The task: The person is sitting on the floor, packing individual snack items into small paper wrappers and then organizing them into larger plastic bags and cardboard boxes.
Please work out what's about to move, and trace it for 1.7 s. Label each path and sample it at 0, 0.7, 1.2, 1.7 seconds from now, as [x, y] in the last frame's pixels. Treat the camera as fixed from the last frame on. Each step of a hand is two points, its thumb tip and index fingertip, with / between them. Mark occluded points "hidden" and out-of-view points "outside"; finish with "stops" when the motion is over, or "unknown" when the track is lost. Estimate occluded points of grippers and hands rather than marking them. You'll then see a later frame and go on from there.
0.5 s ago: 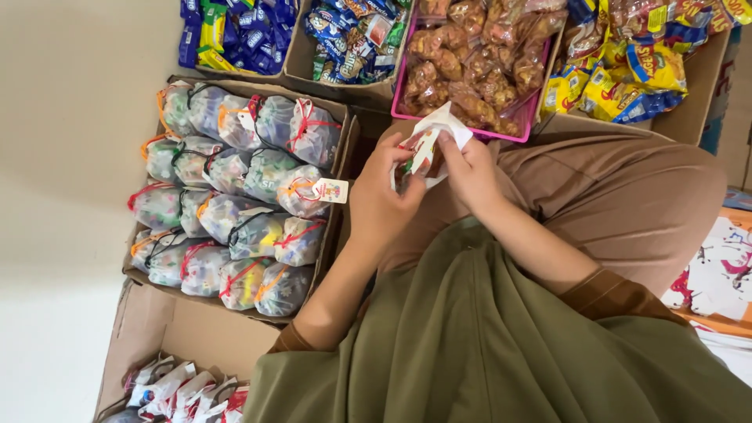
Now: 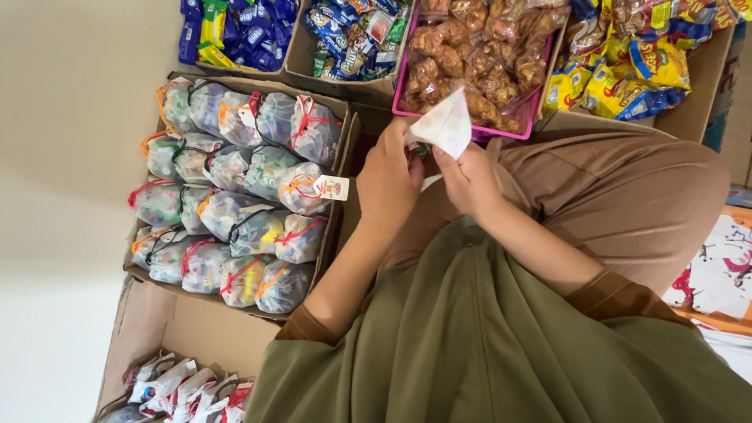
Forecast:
small white bag: [442, 135] [436, 133] [414, 94] [409, 58]
small red, white and green snack packet: [419, 149] [411, 122] [401, 93] [395, 57]
left hand: [417, 161]/[399, 123] [424, 126]/[390, 96] [320, 81]/[312, 80] [304, 23]/[306, 26]
right hand: [433, 142]/[433, 158] [464, 102]/[432, 104] [430, 67]/[409, 78] [422, 33]/[402, 43]

